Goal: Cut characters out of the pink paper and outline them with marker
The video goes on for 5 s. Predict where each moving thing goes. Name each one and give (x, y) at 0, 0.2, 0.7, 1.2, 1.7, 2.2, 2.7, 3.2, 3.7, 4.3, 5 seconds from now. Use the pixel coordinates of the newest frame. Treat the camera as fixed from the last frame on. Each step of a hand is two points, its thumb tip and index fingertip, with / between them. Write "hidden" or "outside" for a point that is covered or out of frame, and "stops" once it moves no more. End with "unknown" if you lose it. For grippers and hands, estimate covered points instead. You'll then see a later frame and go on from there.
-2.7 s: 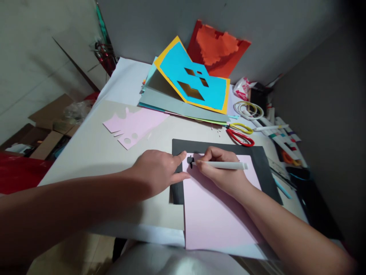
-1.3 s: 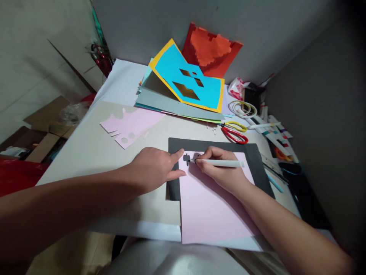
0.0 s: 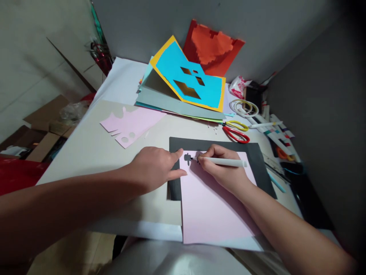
right hand: (200, 160)/(207, 164) (199, 158)/(207, 163) (199, 155)/(206, 161) (197, 156)/(203, 161) stops

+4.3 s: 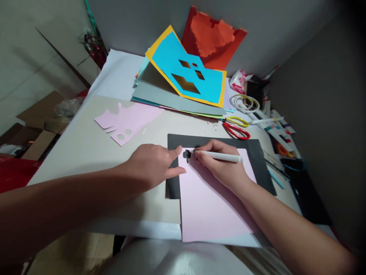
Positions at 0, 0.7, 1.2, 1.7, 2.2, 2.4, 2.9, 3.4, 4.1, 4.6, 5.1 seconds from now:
white marker pen: (216, 155) (216, 155) (221, 156) (216, 162) (216, 163) (216, 163) (217, 164) (218, 164) (218, 160) (222, 155) (228, 152)
right hand: (196, 152)/(201, 156) (196, 152)/(201, 156) (199, 154)/(206, 159) (196, 160)/(200, 163) (195, 161)/(201, 165) (195, 162)/(201, 165) (196, 165)/(203, 168) (198, 166)/(204, 168) (197, 159)/(204, 164) (200, 153)/(206, 158) (208, 149)/(214, 154)

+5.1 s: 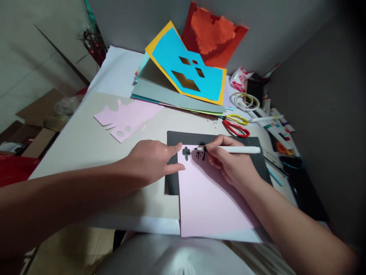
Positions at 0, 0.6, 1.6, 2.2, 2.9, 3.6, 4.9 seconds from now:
white marker pen: (227, 149) (222, 153) (220, 156) (220, 156) (220, 155) (219, 156) (230, 154)
right hand: (207, 145)/(213, 150) (202, 151)/(209, 156) (199, 154)/(205, 158) (199, 155)/(205, 160) (199, 153)/(205, 158) (197, 154)/(204, 159) (205, 150)/(215, 156)

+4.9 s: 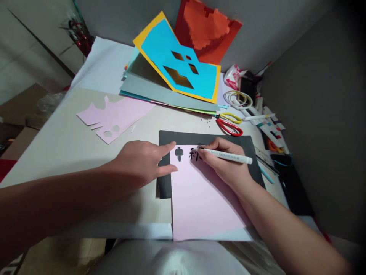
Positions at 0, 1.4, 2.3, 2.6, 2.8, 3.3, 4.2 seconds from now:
white marker pen: (223, 154) (223, 155) (222, 153) (222, 154) (222, 154) (240, 147) (223, 159)
right hand: (199, 151)/(208, 156) (198, 151)/(206, 157) (199, 149)/(208, 155) (198, 150)/(206, 156) (199, 150)/(208, 157) (212, 144)/(221, 150) (198, 155)/(205, 159)

